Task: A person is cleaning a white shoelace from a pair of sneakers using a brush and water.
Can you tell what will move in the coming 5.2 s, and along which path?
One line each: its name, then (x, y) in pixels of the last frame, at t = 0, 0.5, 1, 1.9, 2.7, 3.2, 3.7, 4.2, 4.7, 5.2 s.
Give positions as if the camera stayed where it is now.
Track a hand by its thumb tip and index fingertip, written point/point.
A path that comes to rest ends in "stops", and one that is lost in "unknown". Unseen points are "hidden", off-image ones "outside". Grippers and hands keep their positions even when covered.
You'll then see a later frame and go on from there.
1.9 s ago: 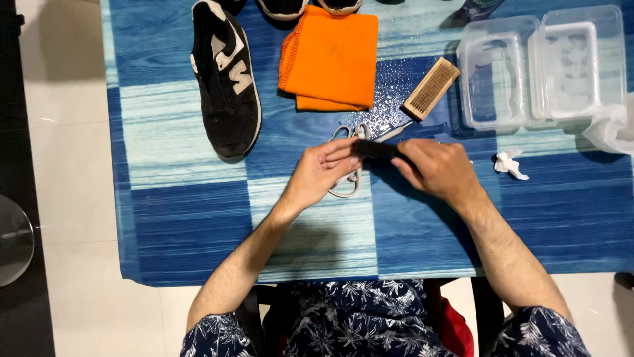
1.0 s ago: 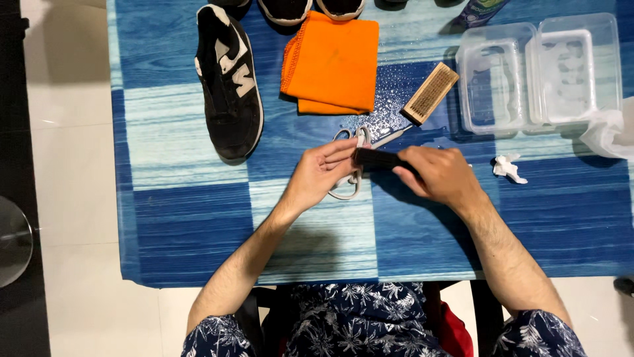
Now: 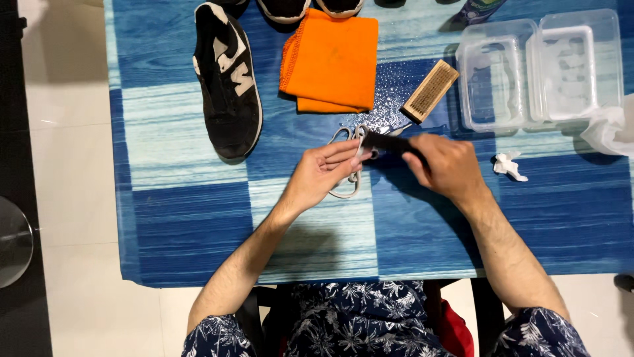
black scrubbing brush: (396, 145) (397, 152) (391, 158) (416, 129) (422, 132) (396, 157) (392, 155) (403, 142) (392, 154) (394, 155)
left hand: (359, 161)/(363, 138) (360, 165)/(363, 140) (359, 168)/(363, 141) (357, 162)/(359, 150) (347, 150)/(350, 136) (353, 153)/(357, 135) (357, 164)/(360, 139) (359, 163)/(364, 140) (358, 162)/(362, 141) (356, 160)/(359, 139)
right hand: (407, 155)/(411, 145) (406, 159)/(410, 151) (402, 165)/(405, 156) (423, 144)/(430, 136) (430, 143)/(432, 137) (407, 163)/(407, 149) (400, 165)/(405, 151) (409, 155)/(416, 142) (401, 160)/(406, 149) (405, 163)/(408, 152)

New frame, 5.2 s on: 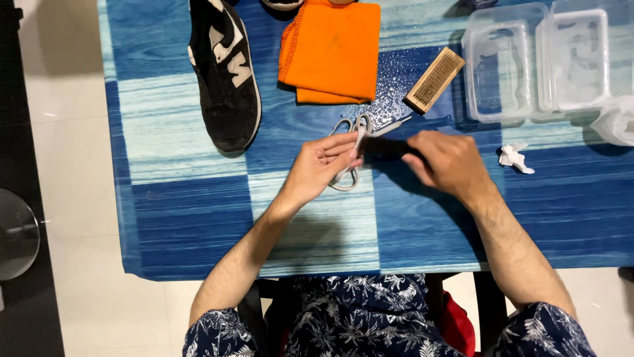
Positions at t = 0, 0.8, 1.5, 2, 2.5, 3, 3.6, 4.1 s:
black scrubbing brush: (395, 148) (399, 141) (391, 145) (396, 148) (395, 131) (390, 134) (391, 134) (389, 129)
white shoelace: (356, 150) (357, 151) (356, 155) (353, 153) (351, 155) (349, 161) stops
right hand: (406, 156)/(409, 145) (410, 153)/(414, 139) (402, 151)/(406, 141) (406, 158)/(411, 143) (403, 142)/(411, 132) (400, 143)/(407, 132) (400, 147)/(406, 133) (397, 141)/(404, 130)

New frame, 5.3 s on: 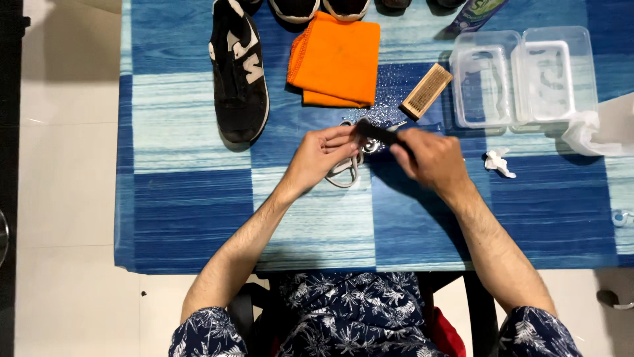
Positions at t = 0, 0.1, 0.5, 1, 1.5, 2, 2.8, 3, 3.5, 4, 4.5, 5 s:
black scrubbing brush: (384, 137) (382, 139) (427, 114) (402, 138) (387, 142) (438, 125) (601, 96) (583, 85) (575, 79) (574, 83) (578, 88) (579, 87)
white shoelace: (354, 154) (355, 154) (355, 149) (354, 147) (354, 148) (359, 145) (370, 147) (370, 147) (371, 147) (367, 148) (374, 149) (372, 149)
left hand: (359, 148)/(359, 125) (359, 150)/(360, 126) (352, 138)/(356, 133) (354, 141)/(358, 127) (359, 144)/(361, 126) (362, 141)/(367, 125) (384, 135)/(386, 127) (387, 134)/(387, 124) (382, 132)/(384, 120) (375, 140)/(375, 126) (383, 149)/(383, 137) (381, 149)/(380, 137)
right hand: (394, 147)/(399, 138) (390, 148)/(395, 140) (432, 126)/(439, 124) (412, 147)/(413, 142) (397, 150)/(402, 142) (450, 128)/(444, 125) (607, 111)/(616, 110) (584, 95)/(599, 91) (578, 83)/(593, 88) (583, 84)/(593, 92) (586, 88)/(595, 104) (584, 89)/(593, 98)

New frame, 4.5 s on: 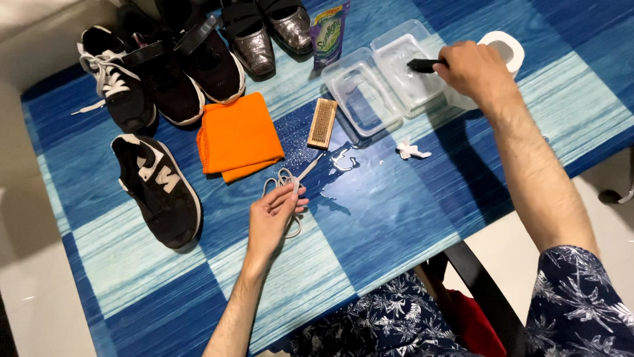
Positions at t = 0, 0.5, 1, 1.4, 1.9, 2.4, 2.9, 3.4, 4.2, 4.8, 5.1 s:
right hand: (436, 64)/(452, 71) (435, 64)/(448, 66) (436, 62)/(442, 67) (429, 66)/(437, 67) (433, 61)/(440, 64) (429, 60)/(439, 58) (434, 71)/(441, 66) (432, 83)/(444, 77) (435, 87)/(442, 82) (439, 84)/(446, 78) (441, 81)/(447, 77)

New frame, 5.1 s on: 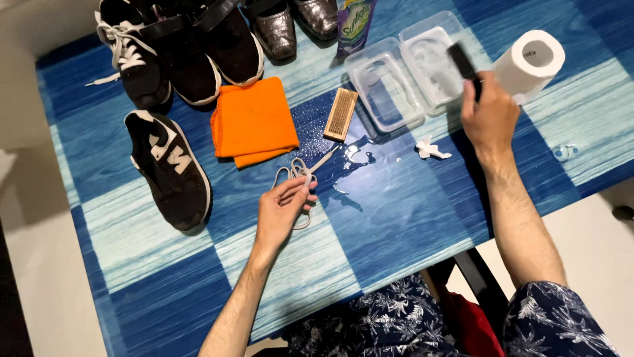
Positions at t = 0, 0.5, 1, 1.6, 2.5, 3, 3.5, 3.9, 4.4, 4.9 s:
black scrubbing brush: (468, 69) (467, 66) (418, 90) (421, 94) (410, 98) (383, 134) (328, 169) (328, 168) (326, 159) (323, 165)
white shoelace: (303, 189) (302, 188) (300, 187) (298, 189) (289, 190) (286, 189) (290, 190) stops
left hand: (307, 187)/(310, 178) (305, 187)/(307, 178) (304, 189)/(304, 176) (301, 189)/(302, 176) (289, 184)/(291, 170) (285, 185)/(282, 163) (289, 183)/(282, 162) (297, 186)/(289, 162) stops
right hand: (470, 82)/(477, 78) (471, 78)/(476, 75) (423, 103)/(430, 98) (425, 108)/(432, 102) (420, 110)/(422, 103) (397, 141)/(391, 137) (337, 175)/(334, 163) (337, 175)/(338, 162) (334, 166)/(336, 153) (332, 170)/(333, 158)

